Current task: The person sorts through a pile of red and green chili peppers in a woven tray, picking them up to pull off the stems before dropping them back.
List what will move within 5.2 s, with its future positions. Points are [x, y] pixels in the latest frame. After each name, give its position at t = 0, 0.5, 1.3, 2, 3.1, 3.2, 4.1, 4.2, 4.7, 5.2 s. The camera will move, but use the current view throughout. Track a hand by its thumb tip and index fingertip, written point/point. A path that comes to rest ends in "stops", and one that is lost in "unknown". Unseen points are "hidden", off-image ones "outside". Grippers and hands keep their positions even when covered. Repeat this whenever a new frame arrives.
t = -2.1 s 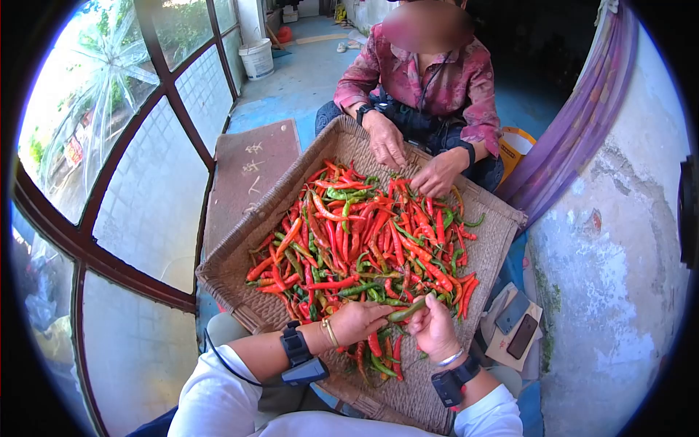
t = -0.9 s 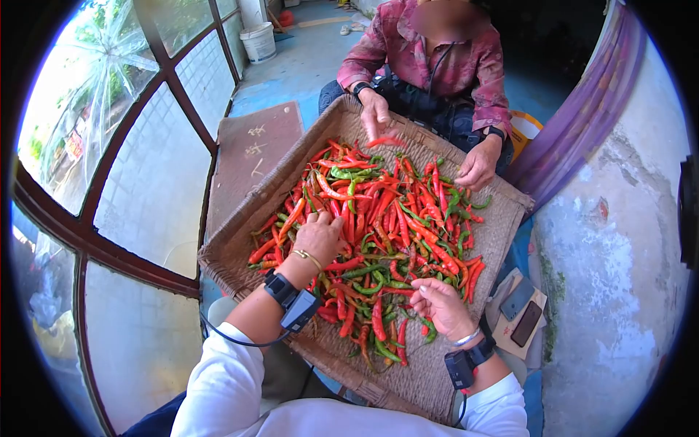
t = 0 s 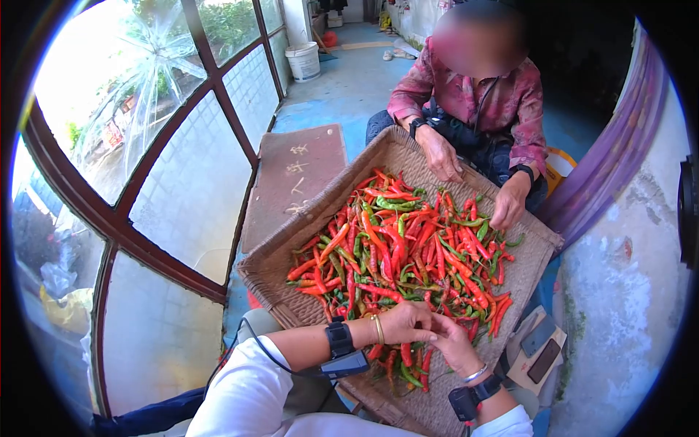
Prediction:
reddish brown chili pepper: hidden [429, 328] [407, 316] hidden hidden hidden hidden hidden hidden hidden
yellow-green chili pepper: hidden hidden hidden hidden hidden hidden [428, 316] [428, 317] [482, 270] [489, 239]
left hand: [430, 336]/[423, 330] [424, 339]/[423, 339] [410, 290]/[409, 295] [388, 271]/[385, 259] [397, 298]/[404, 293] [409, 320]/[418, 313] [409, 302]/[408, 305] [408, 302]/[406, 306] [400, 289]/[398, 292] [397, 336]/[408, 323]
right hand: [431, 331]/[428, 316] [423, 341]/[422, 331] [413, 364]/[413, 368] [419, 352]/[417, 358] [424, 340]/[420, 336] [423, 337]/[423, 326] [452, 323]/[445, 318] [455, 324]/[446, 320] [501, 293]/[494, 280] [462, 314]/[455, 312]

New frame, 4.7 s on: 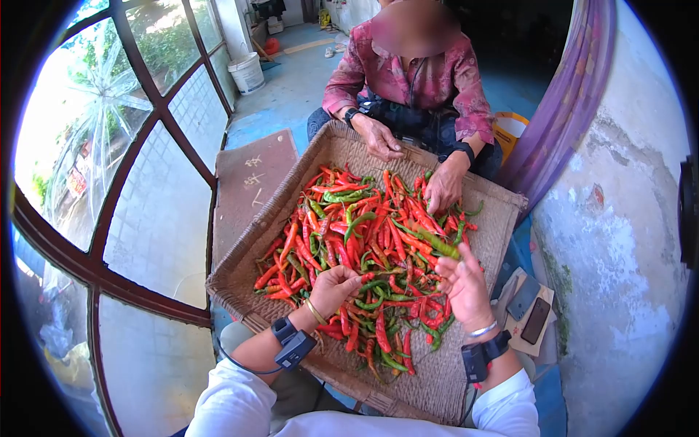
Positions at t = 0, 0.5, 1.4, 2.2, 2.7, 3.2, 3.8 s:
yellow-green chili pepper: [439, 245] [442, 212] [442, 212] [442, 212] hidden hidden hidden
mottled orange chili pepper: hidden hidden [393, 316] [406, 307] [322, 229] stops
left hand: [358, 278]/[357, 281] [368, 324]/[376, 310] [385, 318]/[385, 314] [384, 322]/[385, 314] [370, 309]/[371, 297] [358, 298]/[358, 281] [387, 320]/[388, 293]
right hand: [459, 264]/[450, 252] [426, 292]/[418, 291] [387, 325]/[383, 318] [428, 294]/[423, 295] [467, 263]/[459, 254] [422, 294]/[414, 293] [399, 311]/[393, 314]

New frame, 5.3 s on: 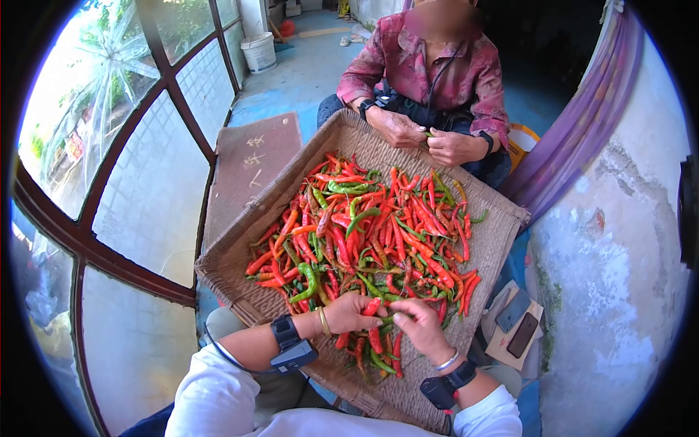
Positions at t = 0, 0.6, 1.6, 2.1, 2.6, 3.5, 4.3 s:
dark green chili pepper: [391, 315] [450, 261] [456, 252] stops
thick red chili pepper: [371, 307] [366, 286] [399, 308] [454, 253] hidden hidden hidden
curved bright green chili pepper: [309, 282] [309, 282] [309, 282] [310, 286] [311, 290] [394, 310] [469, 231]
left hand: [379, 324]/[385, 317] [371, 293]/[377, 290] [379, 310]/[383, 308] [339, 273]/[336, 268] [308, 278]/[320, 268] [375, 318]/[381, 311] [369, 323]/[377, 311]
right hand: [396, 316]/[395, 306] [465, 269]/[462, 252] [422, 297]/[419, 301] [471, 265]/[463, 261] [441, 286]/[433, 282] [412, 304]/[409, 301] [399, 313]/[393, 307]

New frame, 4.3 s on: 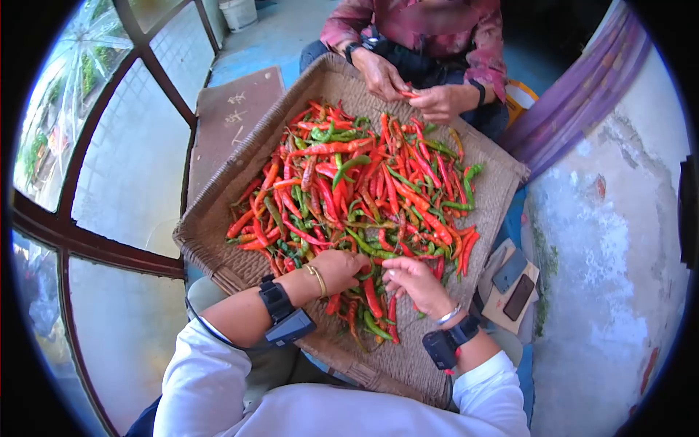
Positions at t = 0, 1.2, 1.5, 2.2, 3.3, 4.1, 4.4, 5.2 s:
green chili pepper: [371, 268] [447, 211] hidden hidden hidden hidden hidden hidden
left hand: [361, 285]/[369, 271] [369, 286]/[371, 281] [363, 302]/[381, 288] [361, 299]/[362, 291] [379, 289]/[379, 279] [420, 255]/[420, 244] [415, 276]/[427, 263] [391, 299]/[396, 291]
right hand: [394, 273]/[387, 267] [459, 235]/[446, 220] [412, 259]/[403, 253] [432, 218]/[422, 216] [419, 275]/[410, 275] [458, 265]/[451, 263] [493, 257]/[488, 258] [440, 275]/[433, 272]

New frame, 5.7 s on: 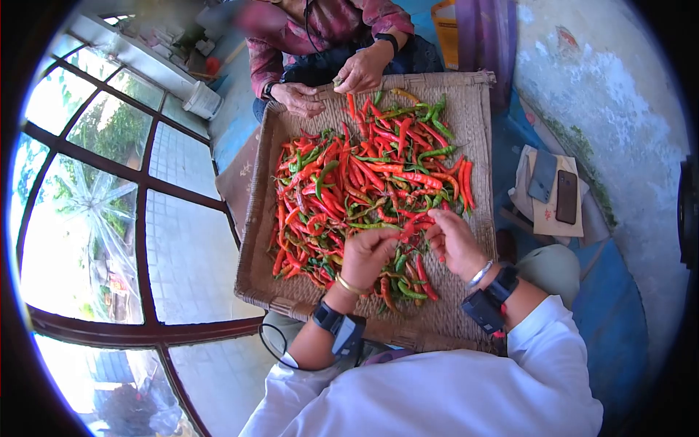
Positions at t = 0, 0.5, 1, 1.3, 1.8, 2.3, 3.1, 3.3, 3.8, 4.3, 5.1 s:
red chili pepper: hidden hidden [420, 208] [414, 236] [389, 211] hidden hidden hidden hidden hidden hidden
red chili pepper: hidden hidden hidden hidden hidden hidden [419, 210] [409, 223] hidden hidden hidden
orange-red chili pepper: hidden hidden hidden hidden hidden hidden [422, 225] [416, 236] [408, 261] [411, 250] hidden
left hand: [395, 242]/[396, 235] [429, 195]/[431, 178] [422, 212]/[419, 200] [420, 243]/[416, 227] [373, 225]/[380, 231] [466, 212]/[466, 204] [400, 230]/[399, 225] [389, 246]/[388, 241] [412, 266]/[409, 253] [386, 260]/[391, 252] [325, 186]/[316, 176]
right hand: [436, 214]/[429, 220] [457, 200]/[445, 204] [441, 216]/[437, 219] [423, 227]/[419, 227] [439, 213]/[428, 219] [461, 200]/[448, 206] [444, 213]/[437, 218] [437, 223]/[432, 227] [413, 241]/[413, 249] [428, 225]/[422, 239] [425, 227]/[418, 234]

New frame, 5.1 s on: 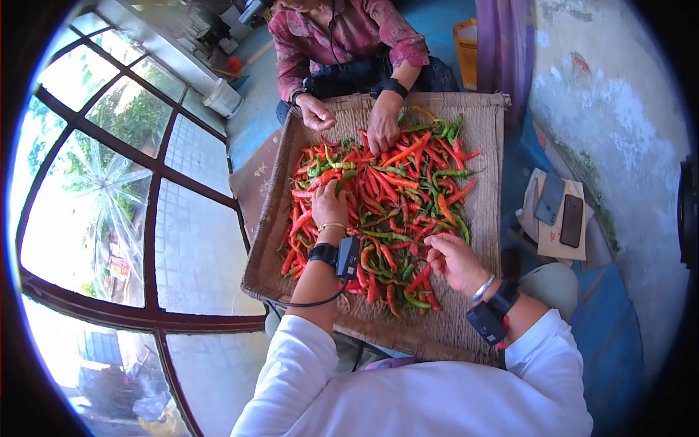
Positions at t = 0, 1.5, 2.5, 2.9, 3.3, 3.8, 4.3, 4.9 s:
red chili pepper: hidden hidden hidden [407, 261] [413, 250] [429, 130] stops
red chili pepper: hidden hidden hidden hidden hidden hidden [339, 229] [405, 270]
left hand: [342, 192]/[335, 181] [383, 177]/[378, 164] [348, 218]/[339, 216] [397, 267]/[396, 257] [398, 265]/[404, 268] [381, 211]/[379, 205] [341, 237]/[333, 223] [408, 278]/[405, 261]
right hand: [435, 238]/[428, 244] [448, 228]/[436, 234] [429, 245]/[422, 250] [405, 271]/[400, 261] [439, 237]/[425, 243] [437, 240]/[427, 245] [424, 254]/[419, 259] [421, 253]/[417, 257]

